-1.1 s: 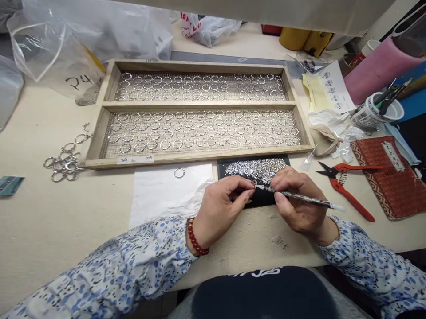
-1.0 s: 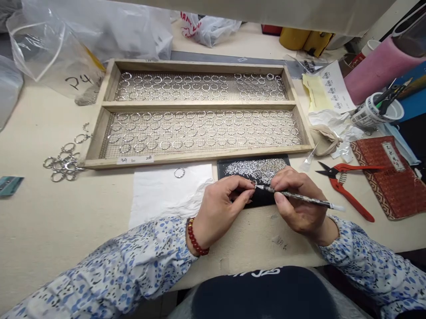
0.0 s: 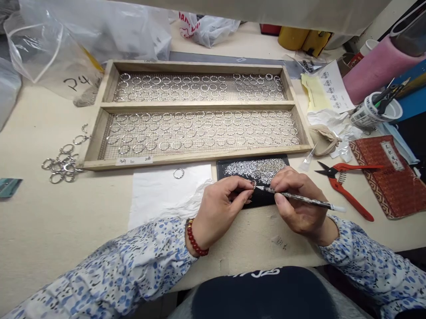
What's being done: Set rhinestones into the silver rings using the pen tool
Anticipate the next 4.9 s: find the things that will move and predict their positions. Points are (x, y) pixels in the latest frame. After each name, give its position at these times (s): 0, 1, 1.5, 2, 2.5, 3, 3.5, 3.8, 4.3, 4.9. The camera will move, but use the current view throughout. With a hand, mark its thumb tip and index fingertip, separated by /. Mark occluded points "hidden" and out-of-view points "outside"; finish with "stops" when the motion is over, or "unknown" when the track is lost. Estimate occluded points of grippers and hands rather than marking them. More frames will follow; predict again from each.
rhinestone picker pen: (300, 198) (300, 198) (298, 183) (297, 184) (301, 195) (300, 195) (302, 188) (298, 183) (297, 182) (302, 191)
right hand: (276, 199)/(276, 195) (276, 198)/(275, 194) (277, 183)/(275, 182) (277, 183)/(277, 183) (276, 195)/(277, 193) (276, 195)/(276, 193) (279, 187)/(278, 185) (277, 182)/(275, 182) (276, 182)/(275, 182) (277, 193)/(278, 191)

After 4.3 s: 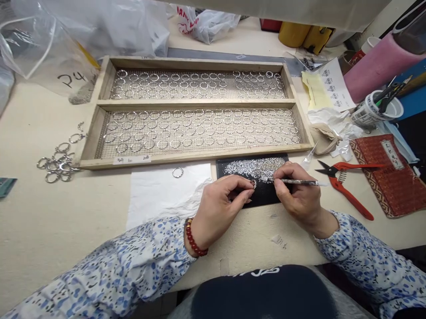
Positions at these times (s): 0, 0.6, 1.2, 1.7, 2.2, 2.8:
rhinestone picker pen: (297, 182) (302, 191) (302, 190) (302, 190) (300, 190) (303, 191)
right hand: (276, 182)/(275, 181) (277, 192)/(279, 190) stops

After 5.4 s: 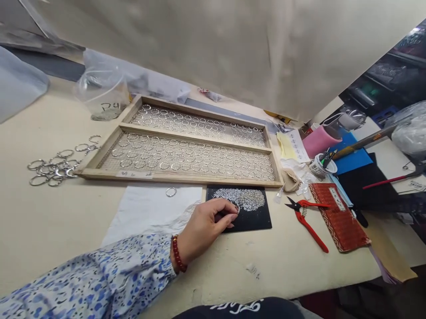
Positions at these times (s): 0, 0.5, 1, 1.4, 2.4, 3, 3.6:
rhinestone picker pen: hidden hidden (412, 247) (375, 231) (360, 222) (360, 220) hidden
black smartphone: hidden hidden (373, 222) (341, 208) (336, 200) (336, 200) hidden

